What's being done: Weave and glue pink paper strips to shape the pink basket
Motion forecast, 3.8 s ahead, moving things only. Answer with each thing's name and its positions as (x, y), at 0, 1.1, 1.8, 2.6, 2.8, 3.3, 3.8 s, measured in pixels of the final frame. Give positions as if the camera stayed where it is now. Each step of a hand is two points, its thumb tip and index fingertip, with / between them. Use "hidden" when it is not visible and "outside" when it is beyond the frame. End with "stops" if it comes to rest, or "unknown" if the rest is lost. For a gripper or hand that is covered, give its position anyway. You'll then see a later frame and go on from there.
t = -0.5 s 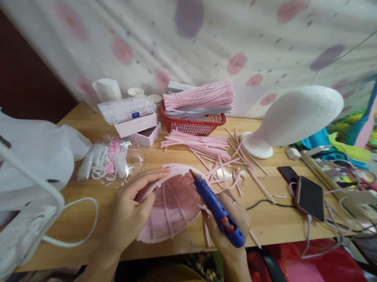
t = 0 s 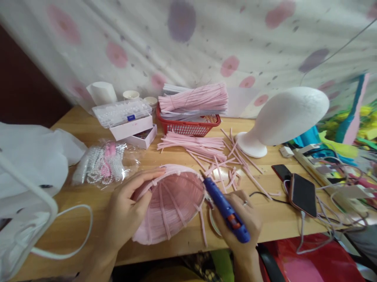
blue hot glue gun: (226, 208) hidden (269, 199) stops
left hand: (149, 187)/(161, 174) (151, 182)/(162, 171) (153, 183)/(164, 173) (159, 176)/(163, 169) (161, 174)/(165, 170) (169, 171)/(169, 168) (165, 173)/(175, 169)

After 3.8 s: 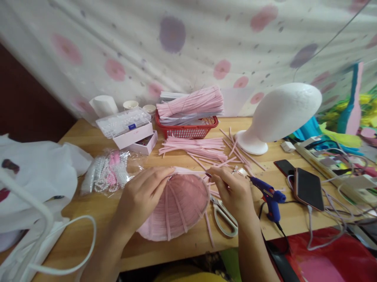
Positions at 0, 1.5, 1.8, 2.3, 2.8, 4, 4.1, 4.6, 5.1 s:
pink woven basket: (175, 204) (175, 204) (174, 204) (174, 205) (174, 205) (174, 204) (174, 204) (173, 204) (174, 226)
left hand: (166, 177)/(175, 172) (163, 179)/(177, 173) (163, 178)/(176, 172) (164, 179)/(176, 174) (162, 182)/(176, 175) (162, 181)/(173, 176) (162, 181)/(173, 176) (158, 177)/(171, 172) (156, 181)/(172, 180)
right hand: (214, 174)/(205, 175) (205, 178)/(201, 178) (203, 176)/(202, 179) (199, 177)/(200, 183) (199, 177)/(199, 184) (198, 175)/(200, 182) (197, 174)/(199, 182) (199, 173)/(198, 177) (200, 183)/(193, 181)

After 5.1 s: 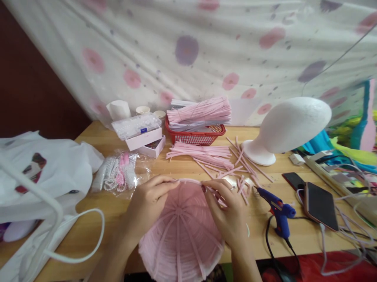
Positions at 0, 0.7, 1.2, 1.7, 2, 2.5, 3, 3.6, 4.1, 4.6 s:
pink woven basket: (181, 230) (181, 232) (181, 234) (183, 233) (183, 235) (180, 230) (181, 230) (180, 231) (178, 219) (181, 215)
left hand: (165, 184)/(181, 184) (168, 186)/(178, 179) (166, 187)/(178, 183) (167, 188)/(180, 183) (167, 187)/(180, 183) (165, 186)/(179, 182) (164, 186)/(178, 182) (165, 186)/(176, 180) (169, 194)/(177, 189) (168, 211)/(173, 208)
right hand: (207, 189)/(201, 186) (203, 187)/(199, 187) (200, 183)/(199, 190) (201, 183)/(194, 183) (201, 184)/(190, 181) (199, 185)/(187, 179) (199, 185)/(187, 179) (203, 185)/(192, 182) (207, 193)/(197, 190) (208, 210)/(203, 208)

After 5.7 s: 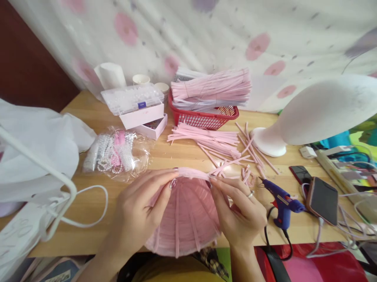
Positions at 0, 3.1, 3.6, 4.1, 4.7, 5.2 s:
pink woven basket: (184, 211) (158, 201) (165, 201) (174, 202) (179, 209) (178, 210)
short pink strip piece: hidden (261, 170) (253, 171) (190, 174) (175, 164) (176, 163)
left hand: (166, 182)/(179, 176) (135, 169)/(139, 160) (144, 171)/(147, 159) (154, 166)/(162, 158) (158, 167)/(171, 162) (159, 168)/(172, 165)
right hand: (214, 184)/(208, 182) (256, 186)/(247, 183) (258, 172)/(259, 173) (198, 178)/(197, 184) (181, 163)/(183, 170) (183, 166)/(183, 172)

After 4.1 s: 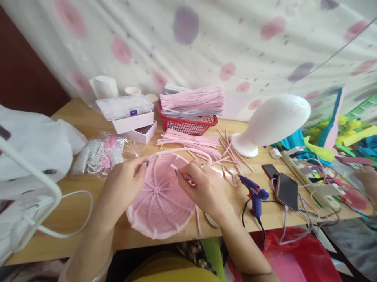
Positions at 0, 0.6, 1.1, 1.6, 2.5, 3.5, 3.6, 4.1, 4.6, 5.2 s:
pink woven basket: (162, 196) (167, 199) stops
short pink strip piece: (175, 168) (163, 161) (164, 160) (164, 161) (165, 161) (168, 159) (169, 159) (180, 154) (259, 127) hidden
left hand: (144, 164)/(151, 158) (148, 164)/(159, 161) (149, 165)/(160, 163) (148, 165)/(160, 164) (146, 166)/(158, 163) (146, 167)/(158, 159) stops
right hand: (181, 170)/(181, 176) (168, 159)/(169, 166) (169, 161)/(170, 168) (171, 161)/(170, 169) (169, 162)/(173, 169) (174, 161)/(171, 162) (174, 161)/(170, 163) (183, 157)/(180, 161) (255, 132)/(245, 135) (191, 181)/(192, 191)

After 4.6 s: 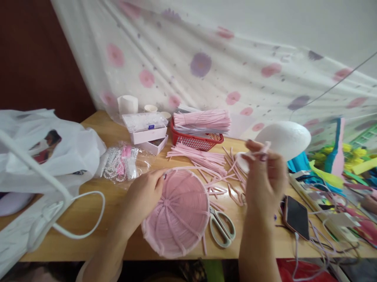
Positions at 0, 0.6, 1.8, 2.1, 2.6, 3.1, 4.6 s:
pink woven basket: (176, 213) (175, 212) (186, 226) stops
short pink strip piece: (263, 150) hidden (351, 209) (325, 214) (272, 186) (237, 196) (203, 188)
left hand: (161, 176)/(170, 170) (159, 176)/(168, 170) outside/(326, 173) (315, 228)/(286, 202) (271, 177)/(241, 163) (250, 203)/(227, 196) (213, 191)/(190, 172)
right hand: (261, 153)/(252, 155) (201, 193)/(201, 203) (370, 222)/(311, 193) (336, 216)/(300, 202) (275, 192)/(257, 180) (231, 201)/(244, 206) (246, 199)/(233, 193)

